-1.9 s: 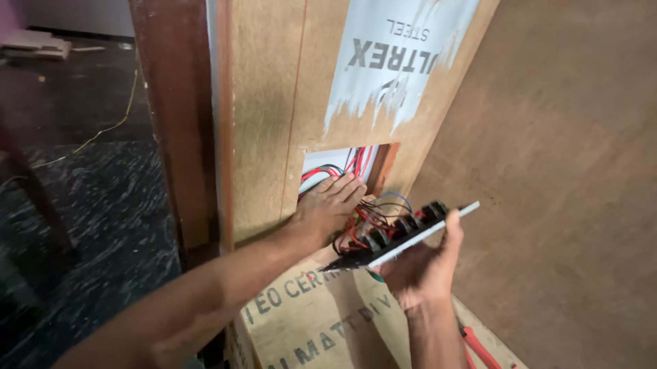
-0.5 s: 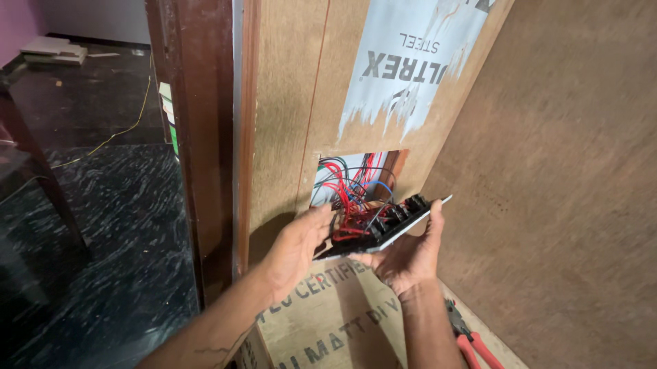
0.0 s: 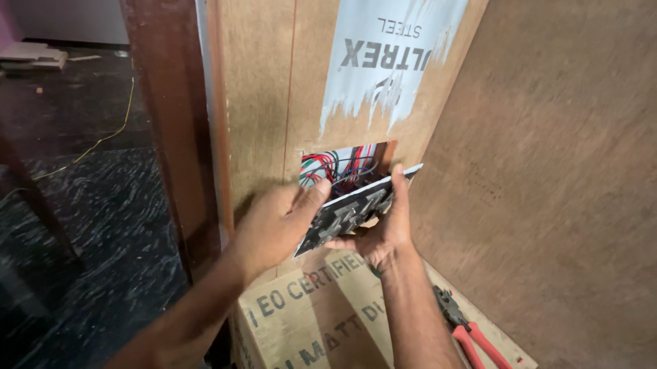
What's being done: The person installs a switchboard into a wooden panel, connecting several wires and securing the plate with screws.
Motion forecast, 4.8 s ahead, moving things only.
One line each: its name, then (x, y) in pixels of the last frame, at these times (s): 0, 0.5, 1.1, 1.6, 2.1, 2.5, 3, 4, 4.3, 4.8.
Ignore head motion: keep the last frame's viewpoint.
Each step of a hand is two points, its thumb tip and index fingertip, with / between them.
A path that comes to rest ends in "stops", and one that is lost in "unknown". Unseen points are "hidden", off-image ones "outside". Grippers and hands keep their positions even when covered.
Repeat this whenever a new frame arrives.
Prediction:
black switchboard plate: (351, 212) (354, 206) (354, 207) (352, 209) (347, 203) (352, 188) (350, 182) (343, 176) (334, 178) (332, 178)
bundle of red, black and blue wires: (337, 174) (338, 164) (329, 169) (326, 170) (323, 161) (323, 161) hidden hidden hidden hidden
left hand: (329, 191)/(310, 222) (356, 193)/(332, 198) (290, 185)/(307, 174) (283, 169)/(318, 187) (306, 213)/(298, 180) (326, 217)/(314, 174) (316, 234)/(310, 154) (311, 231)/(308, 165) (323, 229)/(323, 192) (306, 225)/(320, 193)
right hand: (403, 169)/(350, 181) (404, 163)/(345, 174) (405, 169)/(351, 176) (402, 172)/(348, 185) (394, 164)/(343, 174) (384, 152)/(344, 172) (363, 181)/(363, 191) (362, 182)/(391, 160) (353, 187)/(382, 167) (357, 180)/(393, 150)

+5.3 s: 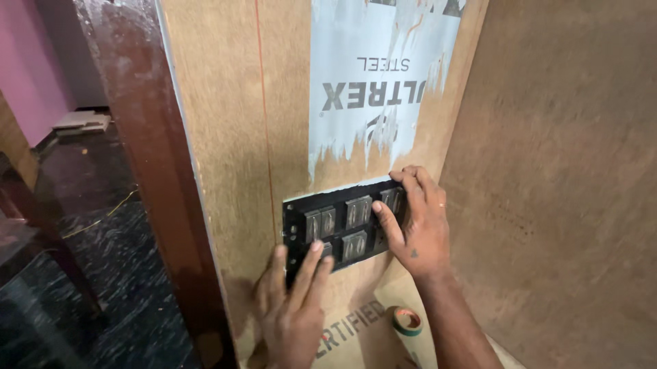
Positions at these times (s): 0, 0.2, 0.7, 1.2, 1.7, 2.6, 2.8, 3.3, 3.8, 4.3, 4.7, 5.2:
black switchboard plate: (349, 228) (348, 227) (351, 236) (350, 231) (354, 229) (357, 229) (356, 226) (353, 227) (352, 229) (351, 241) (350, 240) (361, 231)
left hand: (317, 282)/(332, 256) (308, 281)/(301, 287) (312, 287)/(328, 285) (313, 277)/(336, 275) (327, 272)/(343, 276) (347, 296)/(320, 280) (344, 300)/(314, 282) (342, 298)/(316, 284) (349, 295)/(317, 280) (381, 231)/(358, 211) (392, 228)/(363, 210) (370, 251)/(332, 251)
right hand: (377, 203)/(396, 172) (379, 203)/(398, 172) (380, 215)/(410, 192) (370, 230)/(407, 204) (329, 258)/(385, 209) (344, 242)/(384, 209) (343, 242)/(382, 210) (341, 243)/(381, 211) (340, 243)/(381, 208) (359, 235)/(367, 227) (401, 226)/(373, 217) (322, 287)/(344, 244)

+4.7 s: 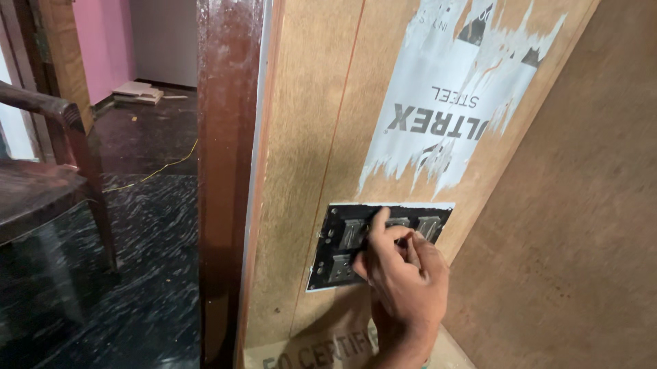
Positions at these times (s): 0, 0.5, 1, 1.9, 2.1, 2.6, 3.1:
black switchboard plate: (379, 244) (391, 238) (392, 247) (392, 240) (391, 242) (384, 247) (371, 246)
left hand: (422, 241)/(397, 218) (394, 261)/(358, 254) (383, 269)/(349, 279) (381, 274)/(350, 277) (385, 276)/(348, 275) (378, 271)/(386, 248) (368, 272)/(385, 245)
right hand: (431, 240)/(404, 227) (344, 284)/(373, 246) (381, 265)/(423, 237) (398, 251)/(419, 232) (398, 253)/(418, 233) (396, 253)/(413, 233) (428, 272)/(431, 263)

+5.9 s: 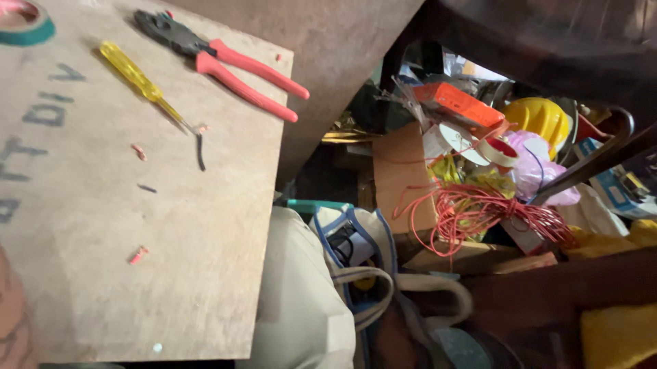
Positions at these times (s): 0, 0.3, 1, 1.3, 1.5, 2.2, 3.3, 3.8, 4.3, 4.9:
blue plastic box: hidden (396, 304) (90, 149) outside outside outside outside hidden hidden hidden
blue plastic lid: hidden hidden (94, 75) outside outside outside outside hidden outside outside
right hand: (373, 336)/(375, 301) (379, 329)/(387, 289) (170, 180)/(150, 69) outside outside outside outside outside outside (290, 77)/(249, 90)

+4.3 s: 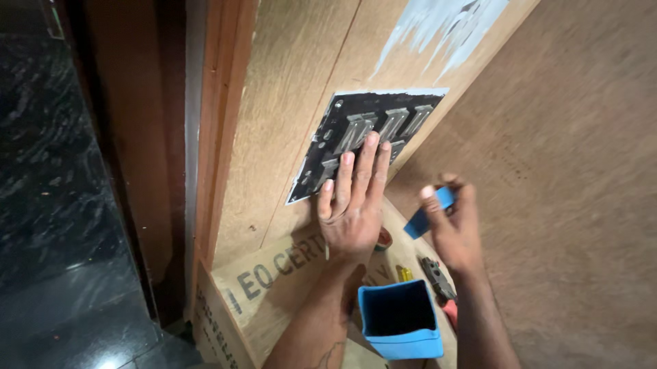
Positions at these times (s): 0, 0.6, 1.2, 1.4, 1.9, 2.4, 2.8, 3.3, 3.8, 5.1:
blue plastic box: (400, 321) (400, 321) outside (425, 361) (423, 285) (451, 280) (448, 277) (460, 285) (468, 287) (464, 279)
blue plastic lid: (429, 212) (436, 236) stops
bunch of black screws: hidden hidden hidden hidden (374, 325) (383, 319) (383, 319) (383, 319) (383, 319) (396, 308)
right hand: (425, 189)/(438, 174) (510, 344)/(471, 322) outside/(441, 363) outside/(432, 330) (394, 333)/(446, 276) (434, 307)/(485, 275) (394, 316)/(469, 280) (479, 301)/(497, 281) (467, 311)/(504, 289) (434, 289)/(488, 278)

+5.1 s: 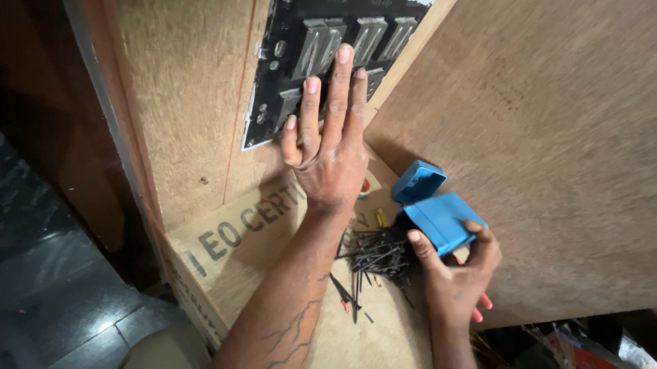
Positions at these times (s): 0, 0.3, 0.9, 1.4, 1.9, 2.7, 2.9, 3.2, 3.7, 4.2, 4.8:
black switchboard plate: (331, 62) (331, 63) (333, 60) (329, 61) (331, 60) (332, 54) (332, 57) (343, 56) (339, 52) (340, 56) (333, 55)
blue plastic box: (445, 223) (410, 208) (394, 170) stops
bunch of black screws: (376, 256) (365, 259) (367, 236) (362, 236) (363, 241) (351, 245) (344, 243) (346, 240) (352, 248) (355, 253) (363, 259)
left hand: (335, 104)/(355, 76) (338, 105)/(355, 75) (336, 100)/(355, 72) (336, 102)/(353, 70) (341, 99)/(362, 65) (360, 97)/(373, 78) (360, 99)/(372, 73) (353, 97)/(373, 67) (354, 91)/(367, 67) (349, 94)/(368, 74) (350, 93)/(365, 72)
right hand: (414, 235)/(469, 221) (393, 251)/(449, 212) (372, 256)/(394, 231) (365, 267)/(382, 235) (402, 247)/(411, 229) (377, 256)/(381, 246) (349, 270)/(356, 261) (359, 271)/(365, 264) (358, 282)/(374, 258) (353, 268)/(363, 256) (395, 262)/(401, 243)

